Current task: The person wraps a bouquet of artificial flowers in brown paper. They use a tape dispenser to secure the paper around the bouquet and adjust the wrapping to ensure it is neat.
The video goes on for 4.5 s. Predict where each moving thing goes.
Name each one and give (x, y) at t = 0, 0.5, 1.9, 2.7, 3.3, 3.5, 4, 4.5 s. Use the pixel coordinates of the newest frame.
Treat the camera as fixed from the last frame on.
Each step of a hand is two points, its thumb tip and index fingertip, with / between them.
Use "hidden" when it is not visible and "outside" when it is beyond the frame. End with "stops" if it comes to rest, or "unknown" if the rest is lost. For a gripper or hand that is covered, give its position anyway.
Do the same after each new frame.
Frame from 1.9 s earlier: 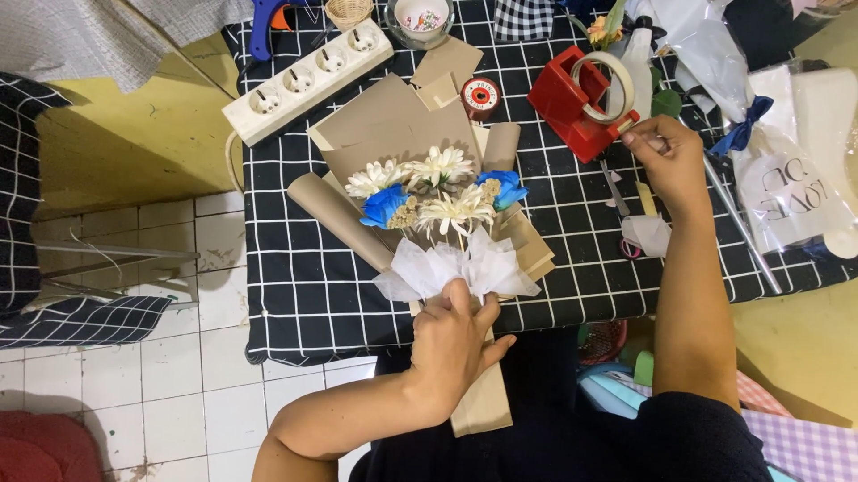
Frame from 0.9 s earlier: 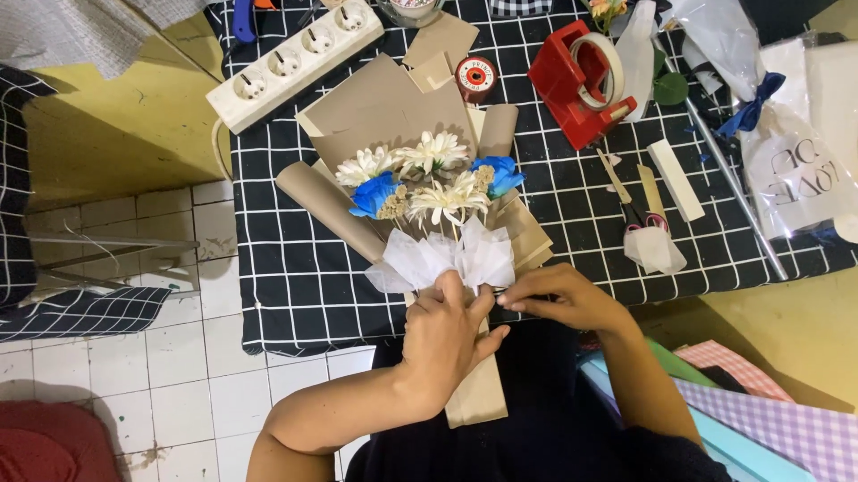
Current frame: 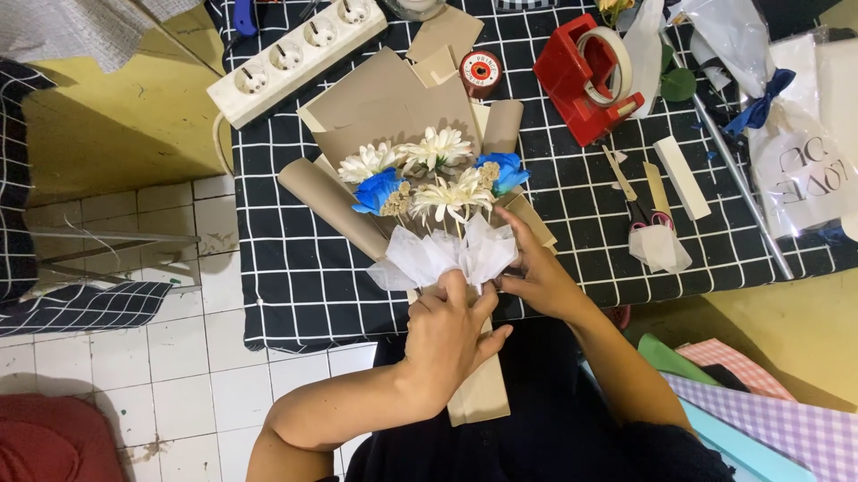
flower bouquet wrapped in brown paper: (433, 230) (433, 230) (432, 231) (434, 232) (421, 221) (416, 212) (415, 178) (416, 159)
left hand: (511, 327)/(473, 292) (509, 324)/(489, 287) (508, 328)/(477, 288) (487, 312)/(464, 294) (442, 329)/(425, 318) (426, 330)/(410, 314) (450, 266)/(434, 228) (433, 231)/(435, 219)
right hand: (492, 276)/(494, 207) (492, 278)/(495, 203) (492, 282)/(495, 201) (486, 285)/(509, 238) (475, 309)/(510, 256) (493, 300)/(521, 238) (475, 311)/(532, 266) (459, 303)/(510, 279)

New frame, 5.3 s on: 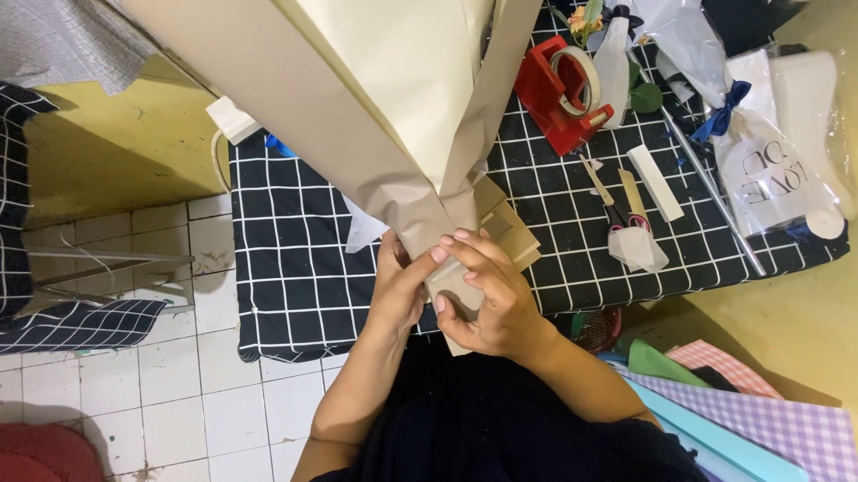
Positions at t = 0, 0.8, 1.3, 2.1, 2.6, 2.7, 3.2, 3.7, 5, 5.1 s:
left hand: (448, 243)/(426, 219) (432, 252)/(423, 236) (437, 248)/(423, 233) (436, 261)/(423, 235) (443, 257)/(428, 239) (444, 258)/(430, 239) (452, 258)/(436, 238) (457, 259)/(440, 236) (463, 261)/(449, 235) (463, 262)/(447, 238)
right hand: (434, 295)/(463, 280) (589, 105)/(603, 99) (593, 109)/(599, 99) (603, 91)/(620, 118) (594, 130)/(597, 134) (592, 128)/(595, 130) (600, 123)/(607, 121) (599, 110)/(601, 129) (467, 240)/(454, 163) (464, 236)/(455, 154)

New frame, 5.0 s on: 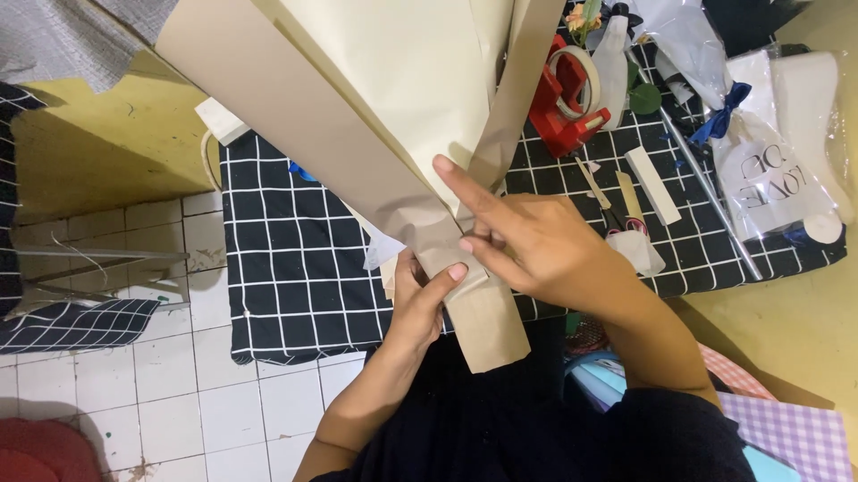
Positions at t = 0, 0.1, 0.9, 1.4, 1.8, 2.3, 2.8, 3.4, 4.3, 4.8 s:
flower bouquet wrapped in brown paper: (413, 150) (412, 151) (399, 151) (418, 179) (456, 217) (489, 181) (467, 176) (447, 188) (600, 85) (598, 116)
grey-brown paper sheet: hidden hidden hidden hidden (350, 186) (364, 185) (374, 197) (379, 233) (398, 183) (398, 183)
left hand: (459, 265)/(446, 237) (460, 267)/(443, 240) (452, 266)/(425, 242) (486, 309)/(429, 257) (451, 324)/(459, 305) (441, 299)/(415, 239) (389, 286)/(395, 280) (374, 333)/(373, 307) (515, 164)/(515, 111) (443, 240)/(442, 206)
right hand: (463, 246)/(449, 168) (460, 242)/(450, 160) (487, 267)/(492, 239) (461, 324)/(489, 216) (476, 323)/(495, 242) (505, 302)/(528, 219) (489, 290)/(511, 208) (485, 286)/(507, 210) (582, 222)/(601, 159) (599, 201)/(595, 153)

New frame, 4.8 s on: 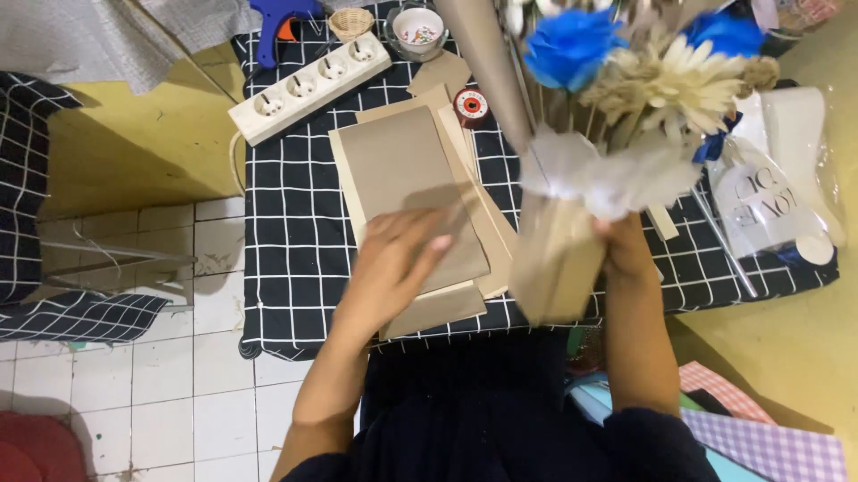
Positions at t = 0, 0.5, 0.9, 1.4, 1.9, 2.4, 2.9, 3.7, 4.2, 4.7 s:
flower bouquet wrapped in brown paper: (597, 141) (429, 204) (415, 213) stops
light tan paper sheet: hidden hidden hidden hidden hidden hidden (557, 217) (522, 228) (518, 257) (517, 258)
tan paper sheet: hidden hidden (496, 230) (495, 231) (494, 235) (540, 207) (562, 224) (525, 310) (609, 232) (594, 266)
left hand: (449, 243)/(449, 214) (387, 292)/(384, 261) (418, 280)/(384, 243) (416, 277)/(382, 240) (413, 276)/(379, 241) (413, 278)/(380, 245) (400, 280)/(368, 276) (548, 389)/(521, 324) (521, 338)/(540, 332) (541, 347)/(549, 355)
right hand: (596, 218)/(593, 174) (446, 276)/(447, 230) (476, 264)/(471, 271) (487, 273)/(512, 232) (500, 259)/(517, 241) (614, 233)/(626, 226) (565, 310)/(564, 317) (559, 326)/(569, 341) (691, 323)/(664, 293) (682, 341)/(647, 308)

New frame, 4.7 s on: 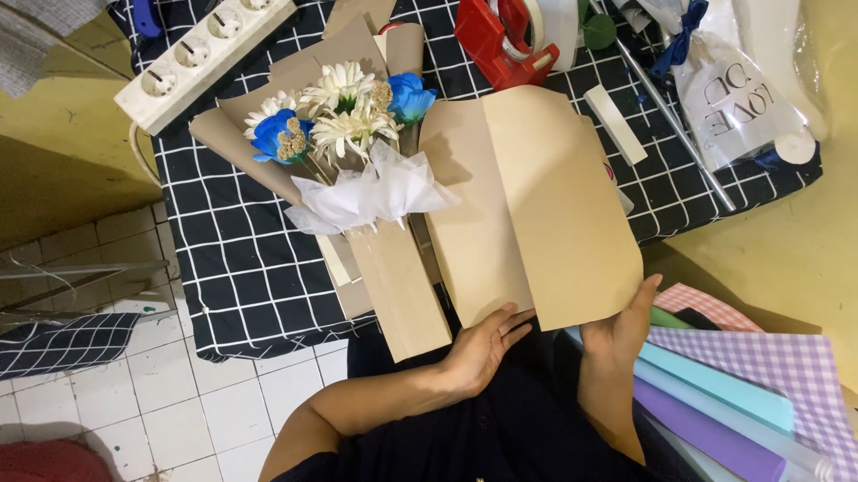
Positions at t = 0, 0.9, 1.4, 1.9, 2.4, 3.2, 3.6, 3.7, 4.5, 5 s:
flower bouquet wrapped in brown paper: (359, 177) (359, 177) (352, 179) (633, 87) (661, 56) (644, 56) stops
light tan paper sheet: (476, 214) (461, 212) (451, 196) (442, 213) (441, 212) (408, 203) (374, 207) (371, 203) (374, 178) (397, 178)
tan paper sheet: (563, 208) (528, 206) stops
left hand: (512, 304)/(522, 311) (498, 350)/(507, 313) (491, 332)/(500, 302) (482, 321)/(490, 296) (462, 303)/(483, 301) (403, 304)/(423, 277) (347, 264)/(353, 234) (332, 199)/(315, 178) (282, 74)/(272, 59) (376, 186)/(346, 108)
right hand: (657, 275)/(620, 245) (480, 302)/(490, 260) (400, 298)/(434, 226) (582, 238)/(629, 143) (664, 165)/(670, 127) (428, 303)/(401, 286) (416, 300)/(387, 294) (410, 297)/(383, 293) (425, 278)/(403, 259) (430, 271)/(421, 265)

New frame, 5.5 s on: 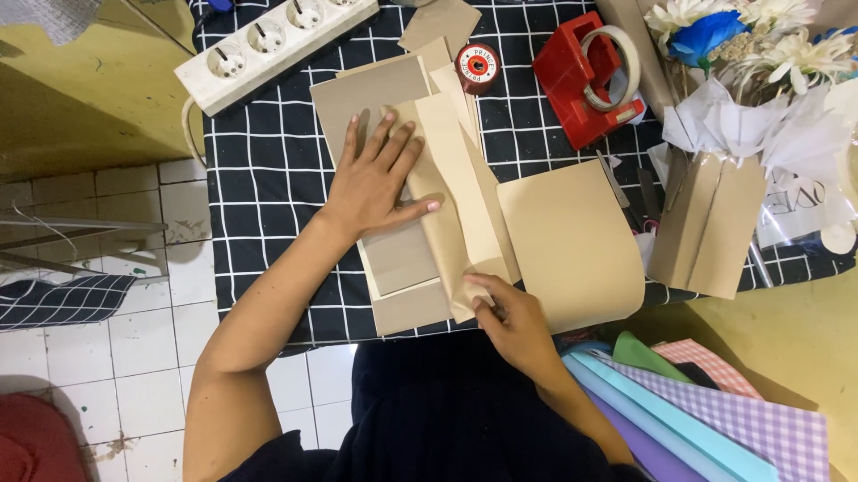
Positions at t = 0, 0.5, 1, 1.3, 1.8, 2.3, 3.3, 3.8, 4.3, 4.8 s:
left hand: (441, 205)/(424, 139) (444, 199)/(410, 129) (450, 198)/(414, 122) (449, 200)/(415, 122) (453, 220)/(415, 120) stops
right hand: (478, 297)/(464, 273) (475, 315)/(474, 274) (479, 308)/(469, 272) (479, 312)/(469, 280) (482, 323)/(474, 291) (600, 155)/(617, 133) (627, 107)/(638, 87) (633, 82)/(637, 118) (627, 103)/(619, 131) (622, 123)/(624, 126)

